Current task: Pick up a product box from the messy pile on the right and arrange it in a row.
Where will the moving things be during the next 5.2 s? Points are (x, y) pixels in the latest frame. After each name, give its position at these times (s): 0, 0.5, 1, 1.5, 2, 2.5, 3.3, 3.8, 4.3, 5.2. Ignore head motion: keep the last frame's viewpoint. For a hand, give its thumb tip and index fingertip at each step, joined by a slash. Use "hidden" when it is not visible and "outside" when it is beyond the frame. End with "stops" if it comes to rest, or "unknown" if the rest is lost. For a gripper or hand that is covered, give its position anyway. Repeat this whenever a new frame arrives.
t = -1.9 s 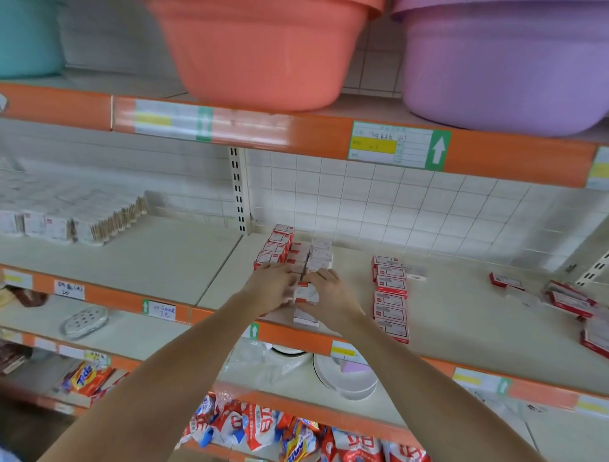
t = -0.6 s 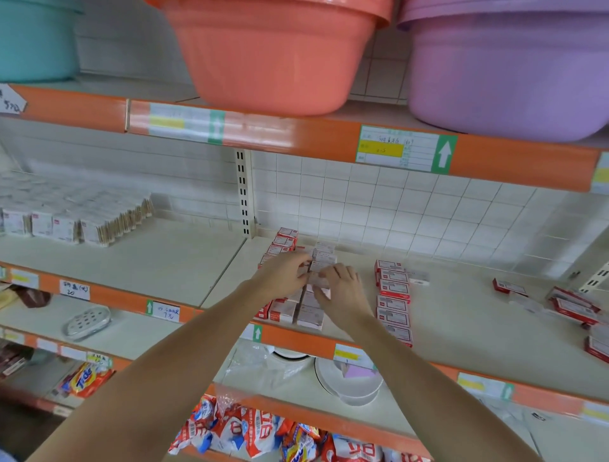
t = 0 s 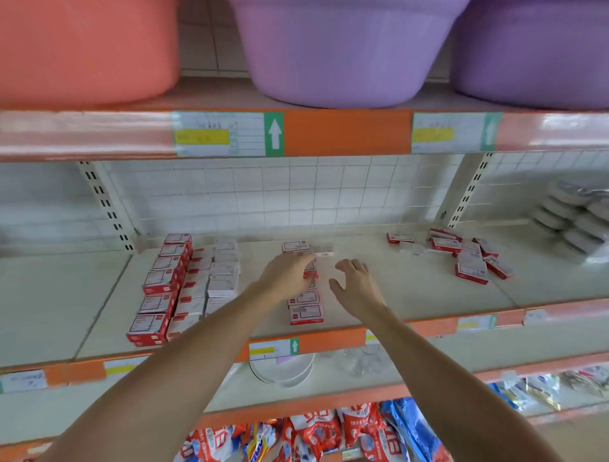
red and white staple box: (445, 245) (445, 245) (445, 245) (449, 250) (417, 266) (417, 274) (424, 271) (380, 269) (317, 284) (301, 297)
red and white staple box: (472, 271) (472, 271) (462, 272) (459, 271) (448, 273) (441, 276) (439, 272) (397, 267) (343, 283) (331, 288)
left hand: (313, 274)/(316, 259) (409, 270)/(409, 255) (450, 261)/(448, 243) (441, 253)/(443, 243) (410, 278)/(413, 259) (429, 278)/(410, 272) (427, 277)/(417, 264) (374, 281)/(375, 262) (313, 294)/(311, 274) (285, 296)/(308, 283)
right hand: (332, 279)/(338, 266) (435, 281)/(440, 269) (457, 277)/(466, 264) (454, 271)/(466, 268) (443, 278)/(446, 267) (444, 282)/(443, 269) (442, 280)/(442, 262) (398, 280)/(402, 261) (342, 296)/(346, 277) (327, 293)/(341, 283)

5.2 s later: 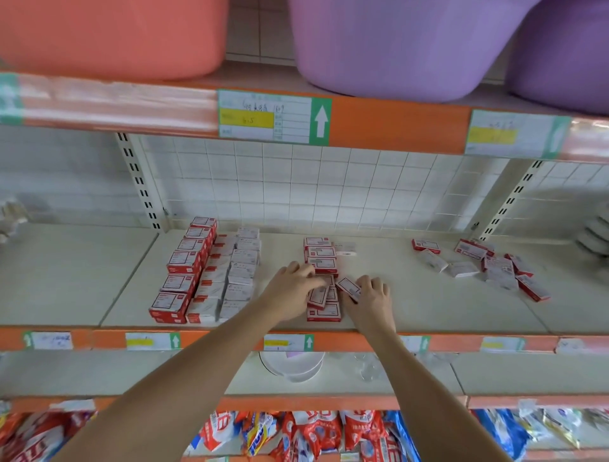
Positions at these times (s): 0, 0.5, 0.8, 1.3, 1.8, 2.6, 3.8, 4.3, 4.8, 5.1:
red and white staple box: (319, 293) (328, 286) (325, 277) stops
red and white staple box: (349, 289) (350, 289) (349, 290) (358, 284) (333, 300) (324, 298) (325, 291) stops
left hand: (302, 291)/(326, 281) (327, 287)/(316, 276) (324, 280)/(313, 265) (319, 277)/(313, 264) (307, 268)/(305, 263) (304, 270)/(302, 267) (315, 300)/(315, 292) (332, 282)/(331, 272) (400, 277)/(393, 261) (432, 280)/(425, 264)
right hand: (345, 293)/(360, 285) (345, 292)/(359, 287) (345, 295)/(358, 284) (355, 292)/(359, 280) (333, 310)/(336, 295) (318, 306)/(323, 288) (334, 300)/(335, 288) (351, 289)/(351, 280) (422, 296)/(426, 279) (456, 292)/(458, 276)

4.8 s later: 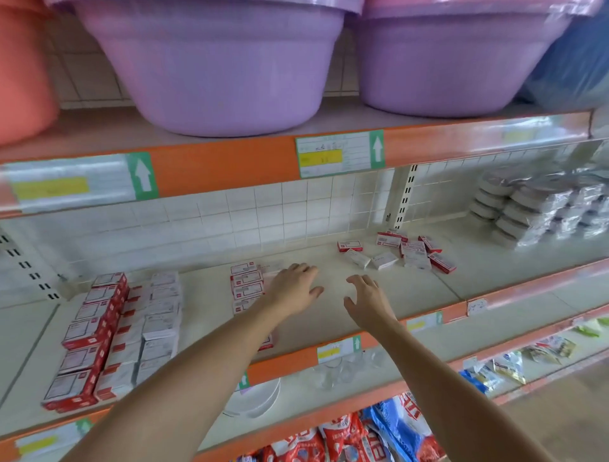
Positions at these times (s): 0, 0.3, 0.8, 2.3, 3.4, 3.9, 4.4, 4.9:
small white box: (358, 258) (358, 258) (365, 261) (327, 285) (306, 278) (250, 271) (234, 275) (243, 271)
small white box: (383, 260) (383, 260) (382, 263) (351, 275) (330, 283) (286, 291) (276, 290) (275, 278)
left hand: (322, 286)/(315, 271) (354, 280)/(347, 265) (366, 273)/(361, 253) (337, 291)/(325, 281) (311, 281)/(298, 277) (251, 275)/(240, 270) (233, 278)/(222, 269) (245, 274)/(233, 263)
right hand: (348, 298)/(350, 280) (378, 285)/(378, 269) (394, 272)/(387, 256) (354, 285)/(354, 268) (329, 291)/(331, 276) (295, 295)/(292, 287) (282, 293)/(278, 284) (284, 281)/(280, 274)

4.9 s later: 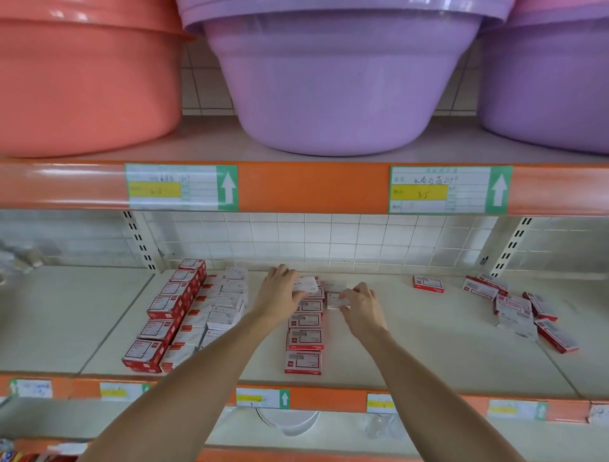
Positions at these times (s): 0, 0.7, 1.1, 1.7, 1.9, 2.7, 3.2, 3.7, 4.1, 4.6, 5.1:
small white box: (305, 285) (326, 294) (353, 317) (344, 313) (344, 314) (336, 311) stops
left hand: (307, 289)/(298, 275) (327, 299)/(323, 283) (361, 320)/(344, 307) (330, 315)/(341, 295) (330, 312)/(342, 303) (411, 317)/(412, 293) (487, 322)/(484, 298) (513, 332)/(508, 306) (517, 331)/(508, 314) (515, 335)/(500, 312) (506, 335)/(504, 317)
right hand: (346, 305)/(343, 296) (357, 303)/(357, 292) (374, 312)/(371, 304) (374, 311)/(371, 303) (373, 312)/(370, 304) (440, 340)/(455, 320) (524, 341)/(534, 318) (541, 338)/(551, 324) (545, 334)/(558, 328) (549, 338)/(557, 322) (546, 341)/(549, 315)

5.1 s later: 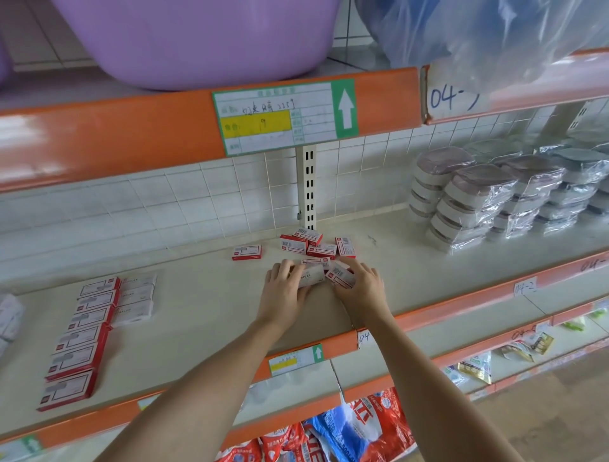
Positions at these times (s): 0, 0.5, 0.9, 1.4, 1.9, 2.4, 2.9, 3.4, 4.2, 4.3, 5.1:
small white box: (311, 276) (311, 275) (312, 276) (311, 275) (258, 286) (170, 327) (141, 329) (137, 328) (129, 329) stops
red and white staple box: (341, 276) (336, 287) (338, 292) (331, 288) (283, 291) (195, 305) (175, 313) (176, 313) (53, 384) (54, 387) (61, 387)
left hand: (305, 286)/(303, 270) (307, 285)/(304, 266) (309, 285)/(305, 267) (307, 284)/(302, 267) (253, 293)/(246, 287) (163, 329)/(151, 322) (128, 334)/(130, 319) (133, 331)/(132, 316) (60, 328)/(66, 310) (57, 330)/(62, 313) (100, 319)/(108, 297)
right hand: (334, 283)/(340, 257) (341, 273)/(335, 269) (345, 292)/(331, 274) (318, 292)/(337, 276) (282, 301)/(283, 272) (199, 312)/(194, 294) (176, 322)/(174, 306) (179, 321)/(174, 303) (50, 401)/(39, 382) (51, 404)/(40, 390) (133, 342)/(149, 317)

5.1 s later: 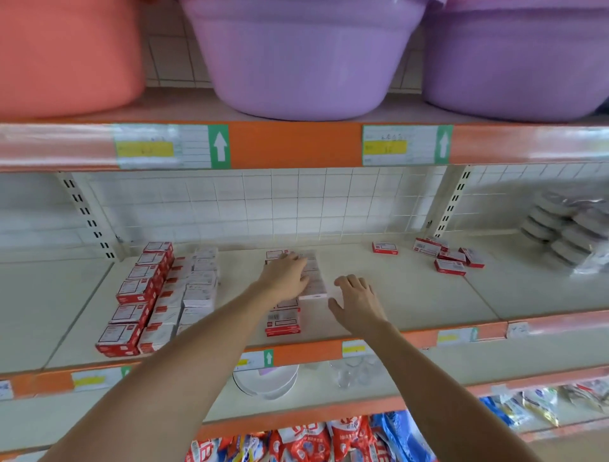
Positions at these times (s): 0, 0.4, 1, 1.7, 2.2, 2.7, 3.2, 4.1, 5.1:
red and white staple box: (385, 248) (385, 248) (385, 248) (389, 259) (392, 267) (394, 271) (393, 270) (393, 269) (374, 289)
red and white staple box: (450, 267) (450, 267) (439, 266) (415, 264) (413, 266) (411, 265) (412, 265) (413, 268) (398, 282)
left hand: (308, 275)/(306, 261) (380, 275)/(372, 259) (416, 269)/(406, 250) (401, 264)/(393, 266) (403, 270)/(393, 254) (407, 274)/(396, 252) (420, 274)/(392, 257) (421, 269)/(395, 262) (388, 307)/(378, 279)
right hand: (331, 298)/(336, 282) (402, 287)/(409, 272) (445, 276)/(444, 262) (427, 272)/(427, 262) (421, 270)/(424, 262) (420, 265)/(421, 260) (427, 258)/(425, 260) (418, 271)/(419, 261) (405, 285)/(400, 279)

